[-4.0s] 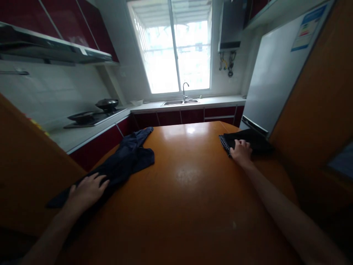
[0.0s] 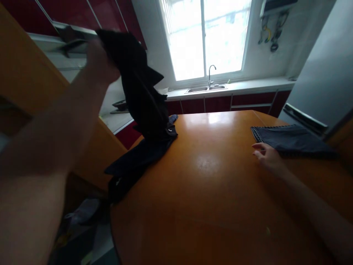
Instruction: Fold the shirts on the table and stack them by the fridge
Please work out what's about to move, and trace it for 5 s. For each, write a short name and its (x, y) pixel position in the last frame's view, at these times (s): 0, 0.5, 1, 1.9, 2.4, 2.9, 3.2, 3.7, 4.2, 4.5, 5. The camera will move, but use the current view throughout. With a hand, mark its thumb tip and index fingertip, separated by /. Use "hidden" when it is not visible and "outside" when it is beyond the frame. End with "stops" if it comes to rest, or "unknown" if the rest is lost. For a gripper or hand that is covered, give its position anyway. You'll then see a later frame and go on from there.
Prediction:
black shirt: (141, 88) (140, 155) (147, 148) (138, 169) stops
gray-purple shirt: (292, 140) (292, 140) (296, 137) (213, 163) (166, 80) (160, 132) (169, 130) stops
black shirt with white stripes: (255, 135) (255, 135) (255, 135) (255, 135) (255, 135) (281, 141) (228, 165) (168, 80) (148, 140) (145, 142) (145, 142)
left hand: (124, 65)/(128, 72) (149, 171)/(148, 161) (163, 156)/(167, 148) (198, 151)/(199, 150) (154, 79)/(158, 74) (161, 150)/(163, 144) (205, 193)/(217, 193) (172, 73)/(167, 71) (155, 146)/(155, 138) (197, 160)/(196, 150) (233, 178)/(238, 167)
right hand: (254, 151)/(252, 147) (248, 152)/(244, 150) (275, 142)/(273, 143) (227, 164)/(228, 173) (257, 147)/(258, 144) (250, 145)/(248, 147) (211, 197)/(208, 201) (230, 164)/(228, 167) (222, 174)/(220, 177) (222, 169)/(219, 162) (237, 182)/(229, 167)

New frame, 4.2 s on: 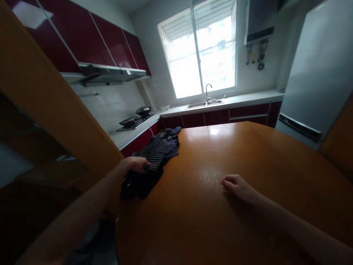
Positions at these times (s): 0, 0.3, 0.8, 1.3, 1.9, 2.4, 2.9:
left hand: (159, 159)/(159, 151) (199, 171)/(198, 162) (235, 188)/(239, 177) outside outside outside outside
right hand: (223, 184)/(222, 187) (224, 179)/(221, 173) (238, 191)/(230, 176) unknown

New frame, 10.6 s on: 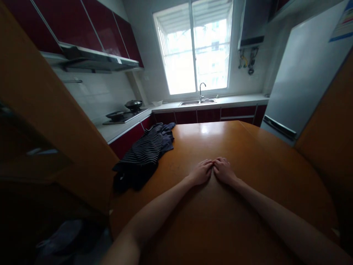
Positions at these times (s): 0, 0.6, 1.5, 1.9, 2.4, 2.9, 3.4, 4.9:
black shirt with white stripes: (145, 150) (145, 150) (145, 150) (146, 148) (145, 150) (145, 150) (150, 151) (176, 154)
left hand: (212, 170)/(216, 164) (213, 171)/(217, 166) (176, 146)/(176, 142) (155, 149)/(149, 145) (152, 149)/(151, 147) (171, 146)/(172, 146) (174, 151)/(167, 148) (209, 169)/(212, 165)
right hand: (215, 167)/(212, 165) (215, 168)/(213, 166) (216, 167)/(214, 167) (215, 167)/(213, 166) (216, 167)/(214, 166) (215, 167)/(214, 166) (215, 167)/(213, 166) (221, 159)/(217, 158)

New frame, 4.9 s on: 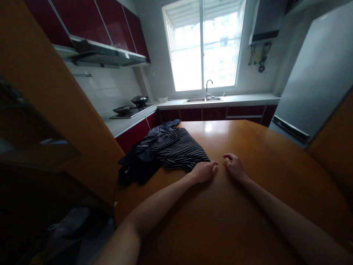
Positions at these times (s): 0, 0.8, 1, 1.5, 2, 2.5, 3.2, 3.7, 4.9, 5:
black shirt with white stripes: (181, 150) (192, 155) (193, 156) (209, 163) (210, 164) (211, 164) (217, 166) (227, 164) (229, 157) (231, 158)
left hand: (214, 168)/(217, 164) (206, 160)/(200, 152) (208, 163)/(207, 153) (223, 176)/(225, 166) (189, 152)/(191, 145) (193, 154)/(198, 152) (219, 163)/(222, 162) (200, 152)/(203, 152) (201, 156)/(200, 156) (203, 156)/(199, 159)
right hand: (226, 158)/(223, 157) (226, 155)/(222, 155) (228, 154)/(224, 154) (235, 149)/(231, 150) (213, 179)/(210, 174) (218, 177)/(217, 179) (228, 152)/(226, 161) (253, 145)/(252, 150) (274, 159)/(275, 157) (279, 156)/(281, 154)

